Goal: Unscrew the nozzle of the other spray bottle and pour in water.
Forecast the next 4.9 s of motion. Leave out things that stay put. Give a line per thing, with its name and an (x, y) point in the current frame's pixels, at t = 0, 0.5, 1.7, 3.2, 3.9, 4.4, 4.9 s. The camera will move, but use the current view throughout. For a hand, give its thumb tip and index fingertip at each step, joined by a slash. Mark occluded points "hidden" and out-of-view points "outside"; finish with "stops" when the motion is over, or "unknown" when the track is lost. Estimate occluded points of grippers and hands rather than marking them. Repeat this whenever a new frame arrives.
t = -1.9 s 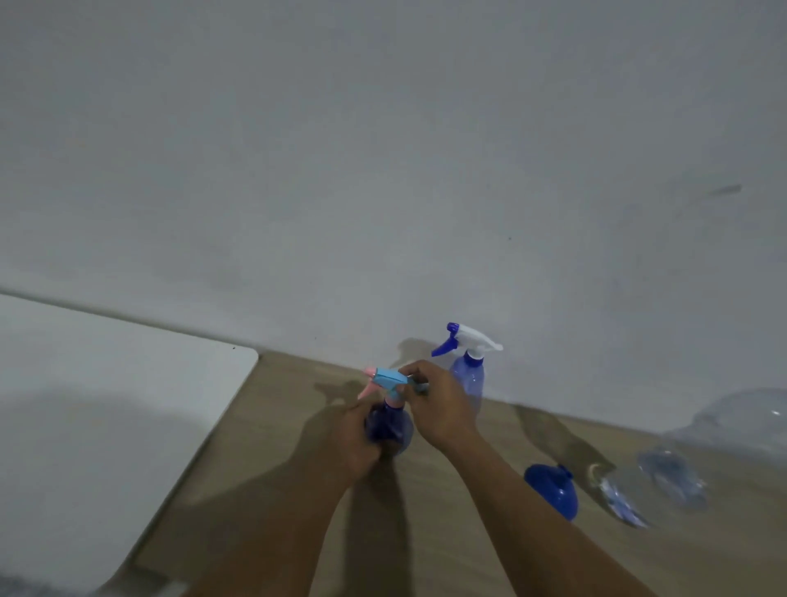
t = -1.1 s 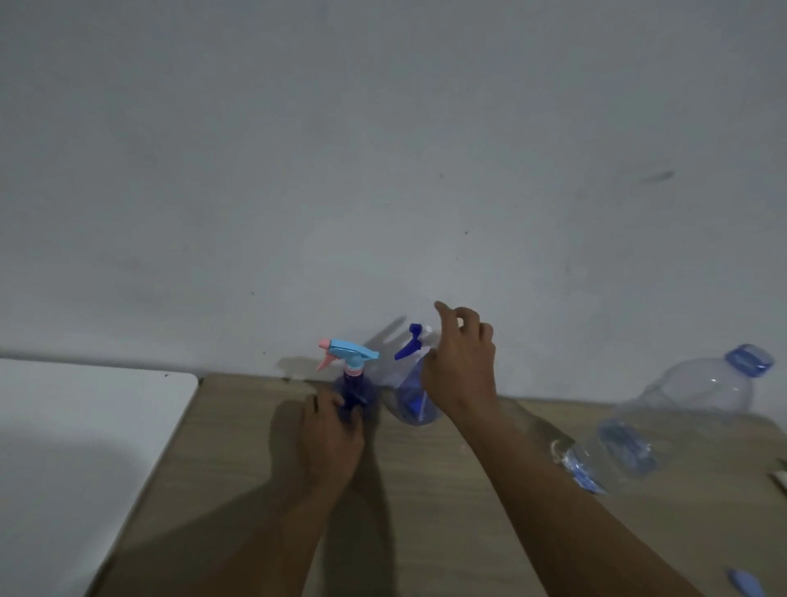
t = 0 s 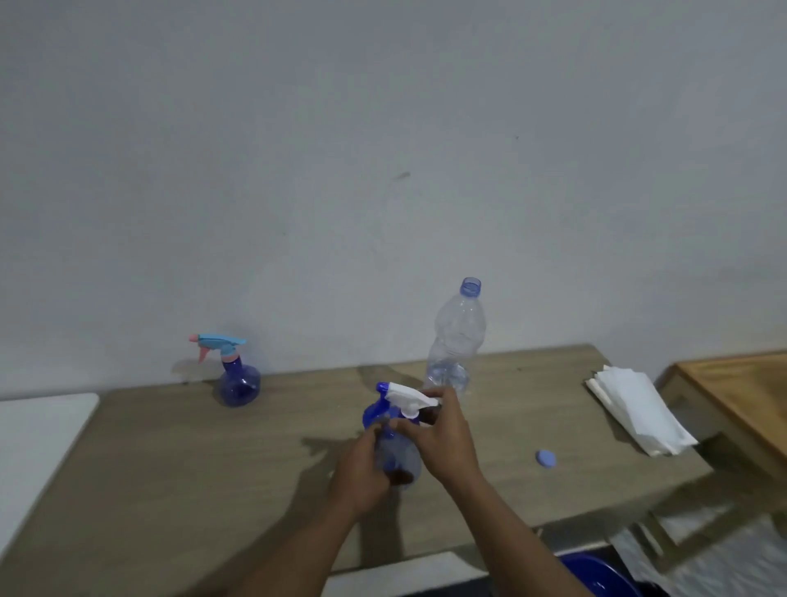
translucent blue spray bottle body: (398, 453) (403, 460) (407, 471) (399, 466) (399, 459) (387, 447) (389, 447)
white and blue spray nozzle with tube: (405, 398) (423, 413) (429, 427) (435, 417) (496, 314) (459, 404) (457, 433)
left hand: (410, 483)/(397, 439) (402, 474)/(396, 444) (421, 493)/(406, 457) (404, 482)/(391, 446) (411, 487)/(398, 447) (404, 480)/(383, 428) (400, 475)/(383, 431)
right hand: (392, 429)/(418, 403) (417, 435)/(412, 413) (410, 448)/(410, 429) (397, 457)/(408, 403) (409, 348)/(448, 299) (429, 426)/(447, 407) (426, 458)/(450, 434)

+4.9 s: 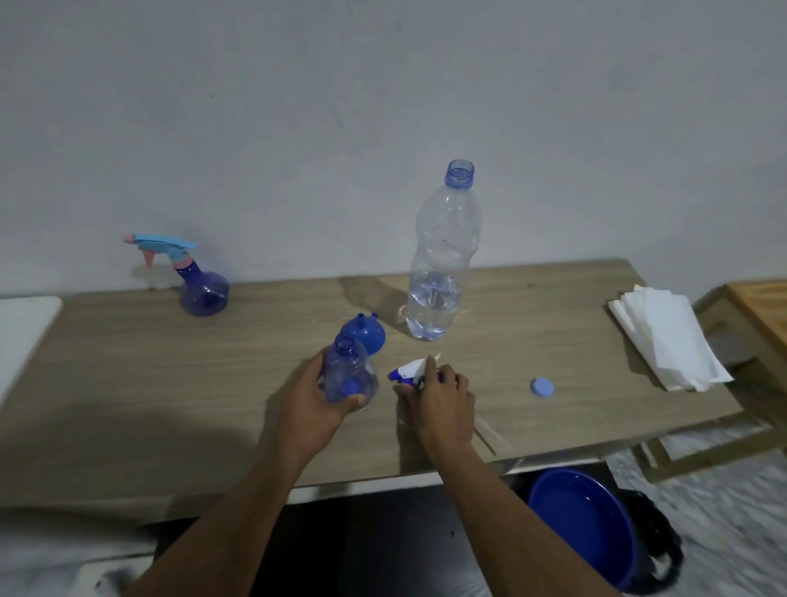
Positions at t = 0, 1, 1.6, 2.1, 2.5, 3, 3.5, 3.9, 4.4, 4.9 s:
translucent blue spray bottle body: (348, 373) (339, 376) (337, 374) (337, 381) (337, 376) (334, 376) (330, 378) stops
blue plastic funnel: (364, 332) (354, 321) (327, 303) (291, 334) (233, 351) (233, 351) (274, 339) (284, 336) (322, 277) (307, 313)
left hand: (364, 401)/(347, 354) (358, 402)/(330, 355) (356, 408)/(330, 359) (360, 405)/(334, 362) (357, 407)/(334, 360) (354, 406)/(327, 359) (352, 396)/(318, 357) (349, 396)/(318, 357) (353, 403)/(322, 362) (343, 407)/(320, 369)
right hand: (400, 382)/(433, 357) (353, 339)/(367, 308) (331, 305)/(351, 262) (325, 354)/(346, 283) (340, 347)/(345, 313) (352, 335)/(349, 316) (298, 346)/(287, 299) (300, 354)/(285, 324) (321, 291)/(326, 259) (319, 346)/(342, 293)

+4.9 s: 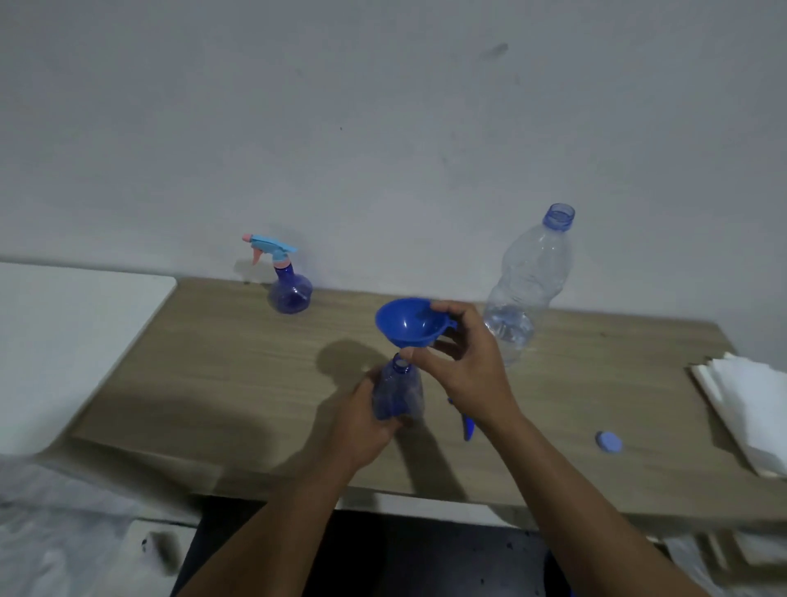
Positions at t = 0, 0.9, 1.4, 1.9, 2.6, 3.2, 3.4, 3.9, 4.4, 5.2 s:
translucent blue spray bottle body: (398, 391) (393, 392) (414, 403) (411, 399) (404, 406) (401, 408) (402, 406) (404, 406) (406, 402) (397, 389)
blue plastic funnel: (412, 322) (398, 341) stops
large clear plastic water bottle: (529, 283) (529, 283) (529, 283) (526, 277) (557, 354) (546, 344) (543, 340) (536, 340) (505, 295) (499, 278)
left hand: (409, 419)/(390, 378) (417, 417)/(380, 361) (441, 359)/(380, 303) (425, 364)/(391, 318) (428, 360)/(399, 317) (428, 359)/(395, 314) (429, 359)/(393, 313) (428, 359)/(398, 315) (428, 359)/(392, 317) (415, 398)/(388, 368)
right hand: (404, 356)/(431, 311) (408, 368)/(440, 320) (518, 275)/(588, 222) (498, 257)/(546, 195) (496, 351)/(443, 291) (501, 351)/(439, 301) (501, 348)/(441, 300) (491, 348)/(440, 296) (489, 292)/(510, 223) (396, 344)/(414, 273)

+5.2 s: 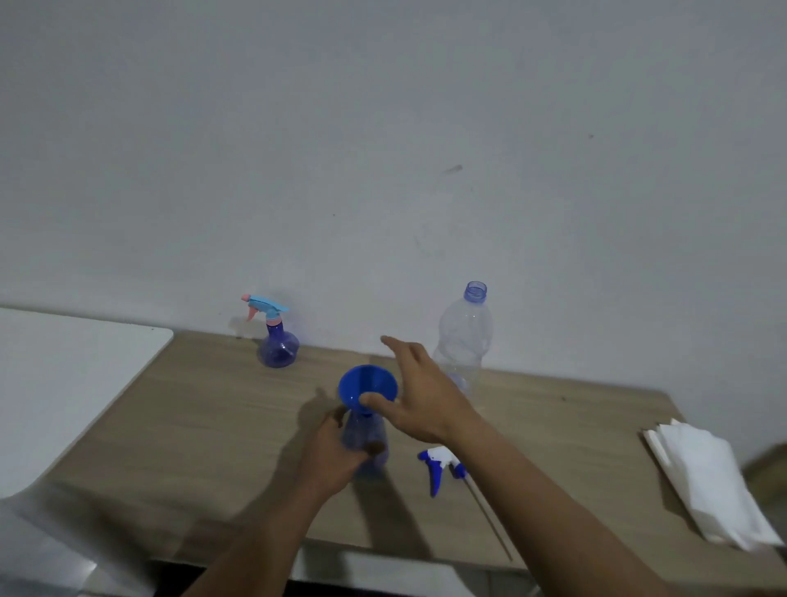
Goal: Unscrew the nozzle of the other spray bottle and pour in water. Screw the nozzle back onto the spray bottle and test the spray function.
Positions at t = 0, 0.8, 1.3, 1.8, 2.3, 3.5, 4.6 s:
translucent blue spray bottle body: (366, 439) (361, 442) (352, 434) (350, 437) (349, 437) (345, 441) (342, 443)
white and blue spray nozzle with tube: (440, 458) (440, 458) (440, 458) (440, 458) hidden (366, 303) (359, 388)
blue plastic funnel: (366, 388) (361, 384) (394, 371) (377, 402) stops
left hand: (383, 448)/(361, 419) (360, 442)/(361, 428) (361, 447)/(358, 416) (360, 446)/(351, 411) (359, 446)/(354, 411) (358, 447)/(356, 416) (352, 448)/(355, 419)
right hand: (363, 393)/(383, 334) (341, 410)/(359, 360) (382, 386)/(400, 364) (367, 423)/(385, 396) (419, 441)/(419, 424) (359, 319)/(377, 307) (337, 416)/(349, 401)

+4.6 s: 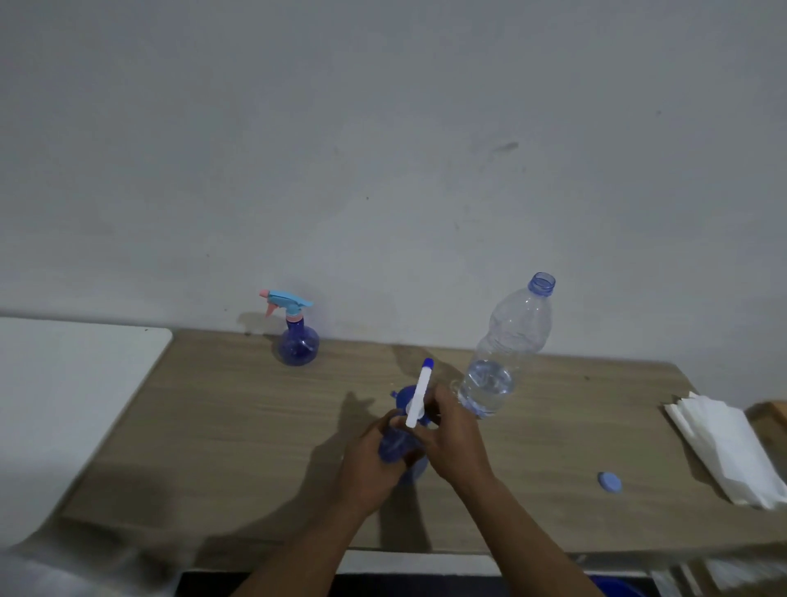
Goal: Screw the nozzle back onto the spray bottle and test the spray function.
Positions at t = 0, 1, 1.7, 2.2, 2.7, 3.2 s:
translucent blue spray bottle body: (400, 449) (402, 449) (399, 451) (402, 447) (402, 453) (491, 532)
white and blue spray nozzle with tube: (419, 393) (424, 397) (424, 397) (427, 397) (430, 398) (430, 424)
left hand: (411, 453)/(410, 422) (416, 463)/(407, 425) (413, 467)/(405, 427) (419, 468)/(407, 424) (399, 462)/(397, 442) (342, 481)/(308, 453)
right hand: (398, 424)/(411, 407) (402, 421)/(420, 414) (401, 424)/(415, 407) (414, 423)/(413, 416) (407, 422)/(426, 382) (424, 446)/(418, 440)

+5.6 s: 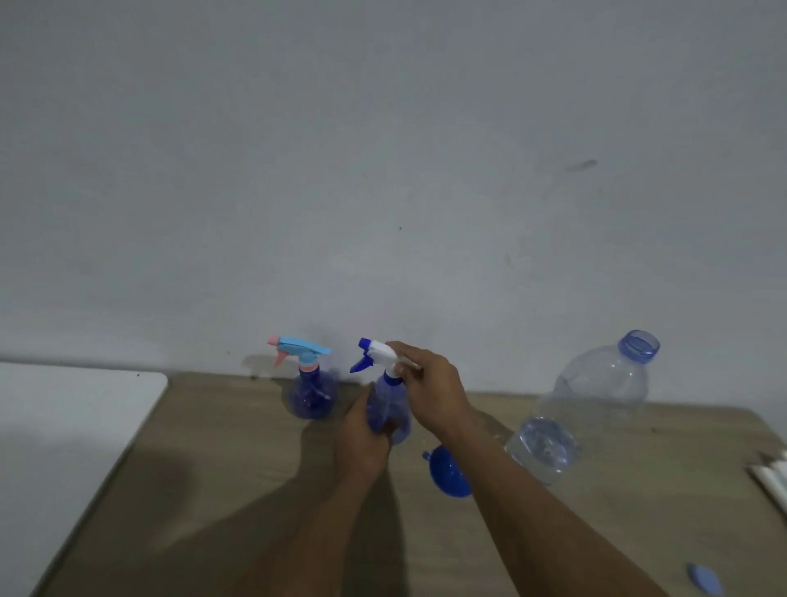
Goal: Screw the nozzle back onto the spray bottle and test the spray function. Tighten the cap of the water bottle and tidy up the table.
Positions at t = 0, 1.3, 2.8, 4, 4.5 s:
translucent blue spray bottle body: (389, 410) (390, 393) stops
large clear plastic water bottle: (584, 406) (584, 406) (583, 421) (594, 422) (594, 427)
small light blue bottle cap: (705, 579) (705, 579) (722, 418) (669, 350) (671, 357)
left hand: (390, 426)/(388, 392) (446, 440)/(438, 404) (631, 440)/(571, 381) (642, 442)/(585, 397) (644, 440)/(585, 395)
right hand: (408, 369)/(385, 346) (508, 489)/(509, 462) (730, 428)/(708, 405) (664, 353)/(648, 343) (655, 362)/(666, 359)

